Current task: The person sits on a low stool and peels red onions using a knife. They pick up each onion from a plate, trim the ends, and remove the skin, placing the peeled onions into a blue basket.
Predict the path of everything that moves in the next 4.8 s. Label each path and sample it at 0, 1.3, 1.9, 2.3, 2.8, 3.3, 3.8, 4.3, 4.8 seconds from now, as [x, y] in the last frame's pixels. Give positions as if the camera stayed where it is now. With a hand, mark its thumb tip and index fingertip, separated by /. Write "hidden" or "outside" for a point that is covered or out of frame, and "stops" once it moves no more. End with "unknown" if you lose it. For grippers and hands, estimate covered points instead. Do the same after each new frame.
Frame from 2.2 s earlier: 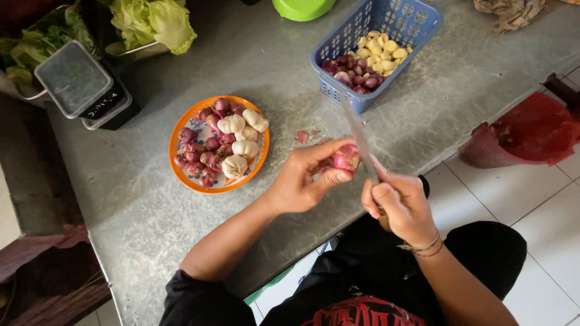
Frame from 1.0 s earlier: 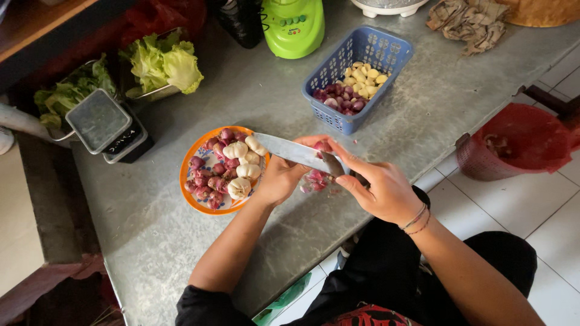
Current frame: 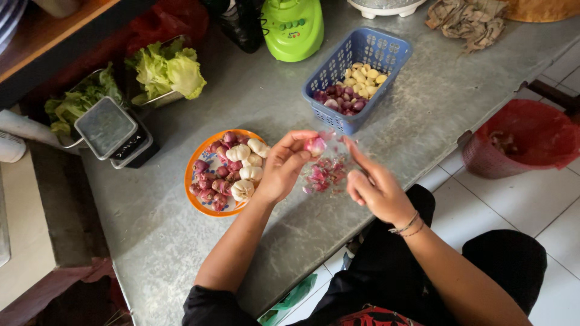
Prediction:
kitchen knife with wooden handle: [348, 156] [323, 155] [342, 145] [318, 155] [317, 154] [320, 156] [315, 156] [353, 137] [328, 156]
left hand: [308, 153]/[314, 135] [322, 164]/[319, 136] [320, 162]/[320, 137] [320, 162]/[317, 136] [321, 163]/[316, 137] [318, 160]/[319, 135] [316, 162]/[318, 141] [311, 156]/[317, 132] [312, 155]/[313, 135]
right hand: [350, 173]/[343, 139] [338, 178]/[332, 142] [347, 162]/[335, 140] [336, 176]/[334, 140] [334, 176]/[331, 146] [339, 176]/[337, 139] [335, 177]/[331, 144] [359, 156]/[345, 136] [342, 174]/[339, 135]

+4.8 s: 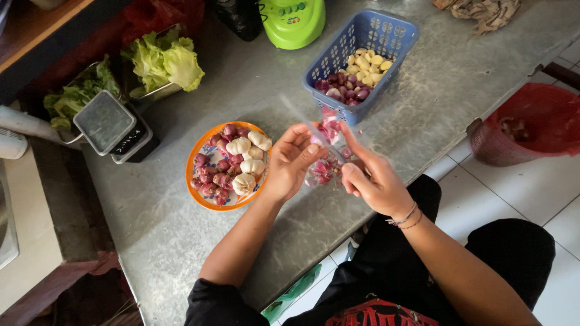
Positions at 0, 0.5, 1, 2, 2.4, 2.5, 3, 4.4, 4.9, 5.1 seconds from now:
kitchen knife with wooden handle: [331, 148] [341, 139] [363, 126] [315, 145] [347, 138] [349, 131] [319, 148] [315, 145] [350, 135] [354, 132]
right hand: [345, 166]/[342, 126] [351, 156]/[332, 150] [366, 146]/[360, 167] [332, 168]/[327, 131] [349, 152]/[340, 125] [354, 153]/[344, 124] [337, 170]/[332, 131] [337, 169]/[334, 138] [356, 156]/[346, 131] [359, 153]/[350, 129]

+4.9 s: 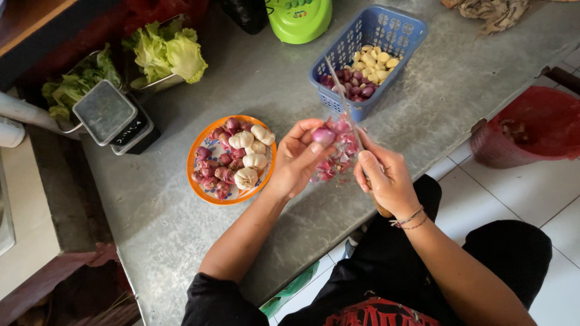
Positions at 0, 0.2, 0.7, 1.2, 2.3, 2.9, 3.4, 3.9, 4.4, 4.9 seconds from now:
kitchen knife with wooden handle: [355, 132] [360, 130] [361, 136] [345, 149] [327, 136] [320, 141] [322, 140] [348, 135] [328, 136] [325, 140]
small red onion: [324, 137] [320, 138] [312, 133] [318, 133] [321, 141] [326, 135] [328, 134] [326, 140] stops
left hand: [320, 143]/[321, 123] [317, 143]/[320, 123] [307, 135]/[315, 116] [321, 144]/[315, 121] [328, 150]/[314, 131] [329, 153]/[319, 127] [329, 152]/[319, 125] [330, 155]/[319, 136] stops
right hand: [361, 153]/[351, 128] [364, 151]/[355, 126] [363, 151]/[353, 130] [342, 166]/[337, 129] [340, 160]/[338, 131] [340, 166]/[337, 132] [341, 166]/[338, 133] [355, 158]/[347, 127] [346, 163]/[339, 132] [346, 167]/[337, 130]

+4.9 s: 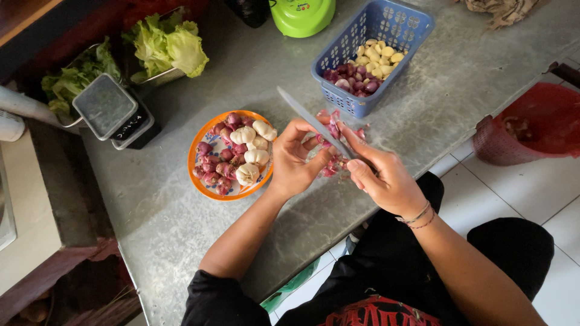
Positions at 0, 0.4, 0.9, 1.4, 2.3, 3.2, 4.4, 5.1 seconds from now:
kitchen knife with wooden handle: [328, 136] [349, 141] [342, 134] [351, 129] [393, 138] [438, 157] [411, 160] [367, 171]
small red onion: [328, 135] [329, 137] [327, 135] [311, 123] [324, 131] [323, 91] [367, 81] [367, 81]
small red onion: [204, 148] [204, 148] [204, 148] [204, 148] [204, 148] [204, 148] [357, 142] [368, 151]
left hand: [333, 152]/[322, 131] [333, 152]/[320, 131] [332, 148]/[317, 126] [308, 131]/[308, 112] [324, 132]/[322, 116] [326, 89]/[323, 75] [345, 154]/[351, 128] [370, 171]/[367, 135]
right hand: [349, 163]/[341, 126] [356, 155]/[342, 129] [352, 154]/[343, 127] [359, 150]/[352, 123] [402, 160]/[383, 129] [447, 181]/[423, 157] [424, 189]/[406, 141] [389, 191]/[386, 149]

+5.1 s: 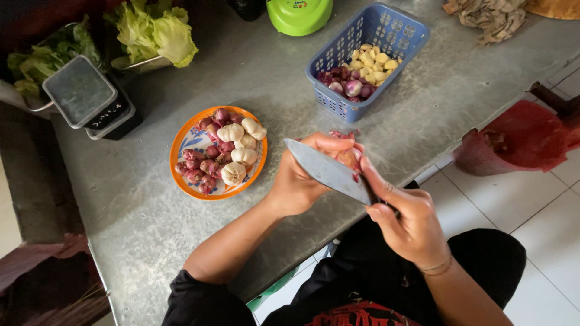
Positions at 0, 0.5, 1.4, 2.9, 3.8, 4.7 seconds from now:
kitchen knife with wooden handle: [346, 181] [404, 141] [346, 156] [326, 141] [344, 138] [352, 140]
small red onion: [349, 158] [343, 150] [341, 146] [328, 137] [332, 136] [325, 129]
left hand: [350, 181]/[349, 145] [337, 161]/[348, 133] [339, 160]/[342, 131] [330, 149]/[328, 125] [331, 143]/[333, 123] [321, 135]/[326, 114]
right hand: [367, 204]/[366, 161] [409, 162]/[384, 140] [363, 180]/[358, 140] [343, 169]/[345, 137] [353, 161]/[344, 136] [359, 160]/[359, 125]

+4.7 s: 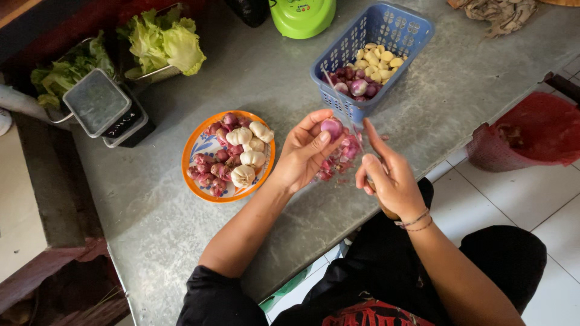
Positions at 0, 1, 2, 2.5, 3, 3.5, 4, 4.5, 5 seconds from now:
kitchen knife with wooden handle: [357, 138] [346, 135] [332, 140] [337, 135] [361, 137] [344, 139] [361, 137] [330, 142] [379, 124]
small red onion: [331, 129] [337, 136] [341, 135] [343, 132] [333, 130] [331, 134] [335, 130] [342, 130] [336, 135]
left hand: [326, 134]/[330, 113] [337, 144]/[339, 123] [339, 148]/[337, 116] [339, 148]/[337, 117] [327, 133]/[334, 117] [331, 139]/[332, 123] [325, 131]/[335, 116] [328, 133]/[341, 119] [327, 136]/[335, 123]
right hand: [364, 158]/[364, 123] [358, 159]/[354, 131] [353, 165]/[353, 127] [357, 162]/[356, 130] [369, 153]/[356, 136] [357, 163]/[350, 134] [372, 159]/[366, 122] [350, 169]/[349, 134] [381, 148]/[373, 120]

